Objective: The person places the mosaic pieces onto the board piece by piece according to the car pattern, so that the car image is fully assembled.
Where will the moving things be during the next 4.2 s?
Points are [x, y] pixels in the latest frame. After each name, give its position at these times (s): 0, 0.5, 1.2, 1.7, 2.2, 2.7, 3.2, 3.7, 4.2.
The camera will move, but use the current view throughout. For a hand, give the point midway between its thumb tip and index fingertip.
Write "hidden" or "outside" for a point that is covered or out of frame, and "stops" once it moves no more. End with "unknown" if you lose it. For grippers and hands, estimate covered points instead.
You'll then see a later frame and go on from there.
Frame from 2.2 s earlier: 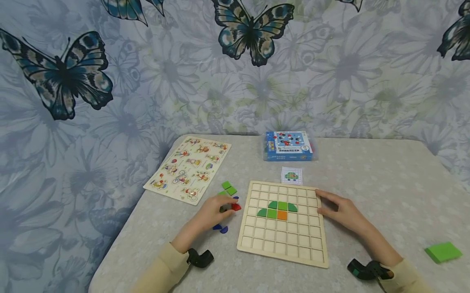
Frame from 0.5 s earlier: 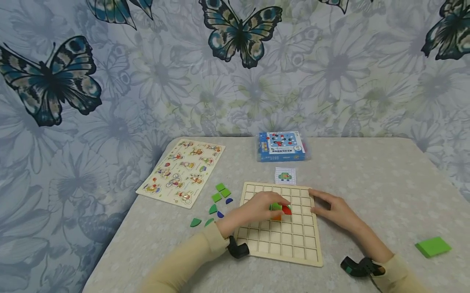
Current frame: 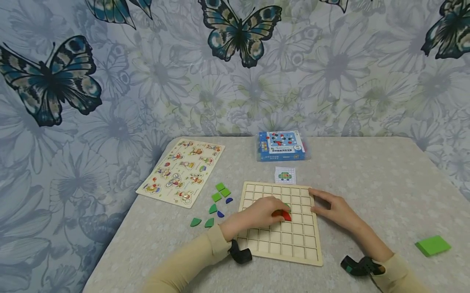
dark green quarter-circle piece: [213, 209] [213, 209] [213, 209] [213, 209] [213, 207] [213, 207] [211, 205] [210, 203] [256, 198]
left hand: [282, 215] [282, 215] [254, 192] [218, 193] [210, 208] [209, 206] [210, 204] [208, 203] [251, 197]

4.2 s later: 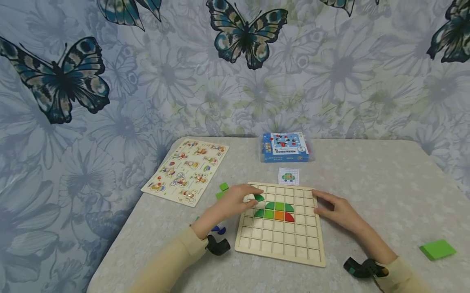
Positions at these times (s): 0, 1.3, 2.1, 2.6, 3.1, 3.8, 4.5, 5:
dark green quarter-circle piece: [259, 198] [299, 218] stops
dark green quarter-circle piece: [199, 220] [199, 220] [199, 220] [199, 220] [199, 220] [200, 219] [202, 219] [230, 208]
left hand: [255, 197] [296, 218] [296, 219] [296, 218] [267, 208] [195, 216] [196, 218] [225, 208]

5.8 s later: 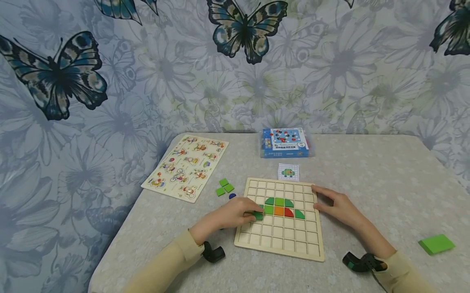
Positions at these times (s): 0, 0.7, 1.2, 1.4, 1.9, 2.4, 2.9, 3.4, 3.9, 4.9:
light green square piece: [220, 191] [220, 191] [220, 191] [220, 191] [220, 191] [221, 191] [237, 195] [265, 214] [268, 218] [268, 219]
left hand: [255, 216] [254, 214] [254, 215] [247, 205] [216, 188] [215, 191] [231, 194] [260, 213] [263, 218] [222, 179]

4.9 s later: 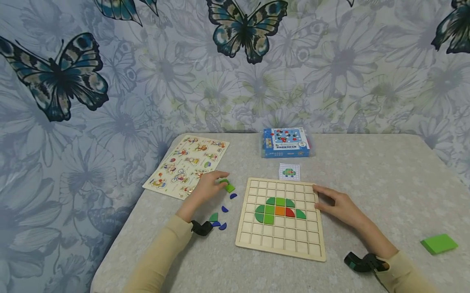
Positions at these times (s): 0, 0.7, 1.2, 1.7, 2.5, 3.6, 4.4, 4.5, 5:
light green square piece: [224, 181] [226, 180] [256, 194] [278, 217] [279, 221] stops
left hand: [223, 179] [222, 180] [251, 195] [274, 218] [276, 221] [225, 184] stops

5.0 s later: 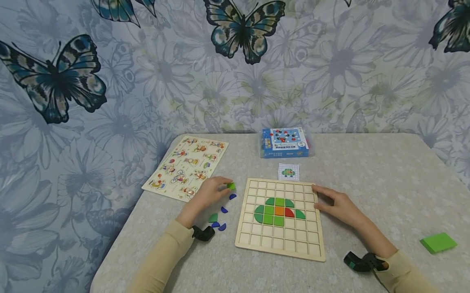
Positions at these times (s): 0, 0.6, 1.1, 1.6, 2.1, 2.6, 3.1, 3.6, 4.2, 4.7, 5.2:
light green square piece: [231, 186] [282, 210] [289, 223] stops
dark green quarter-circle piece: [214, 218] [214, 218] [214, 218] [214, 218] [214, 218] [214, 218] [215, 219] [214, 214] [217, 199] [214, 199] [246, 195]
left hand: [227, 186] [277, 211] [285, 223] [286, 224] [276, 219] [213, 209] [213, 211] [211, 213] [213, 197] [209, 198] [241, 197]

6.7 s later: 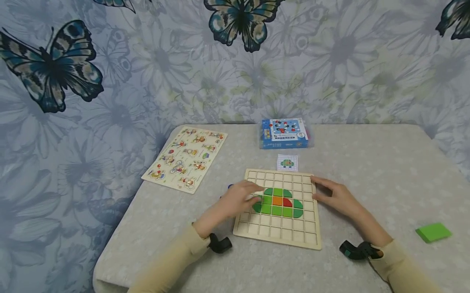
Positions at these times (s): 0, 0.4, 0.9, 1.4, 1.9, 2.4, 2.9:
blue semicircle piece: [222, 200] [222, 200] [229, 197] [267, 222] stops
left hand: [257, 195] [217, 195] [226, 197] [263, 221] [261, 220] [228, 183] [234, 186]

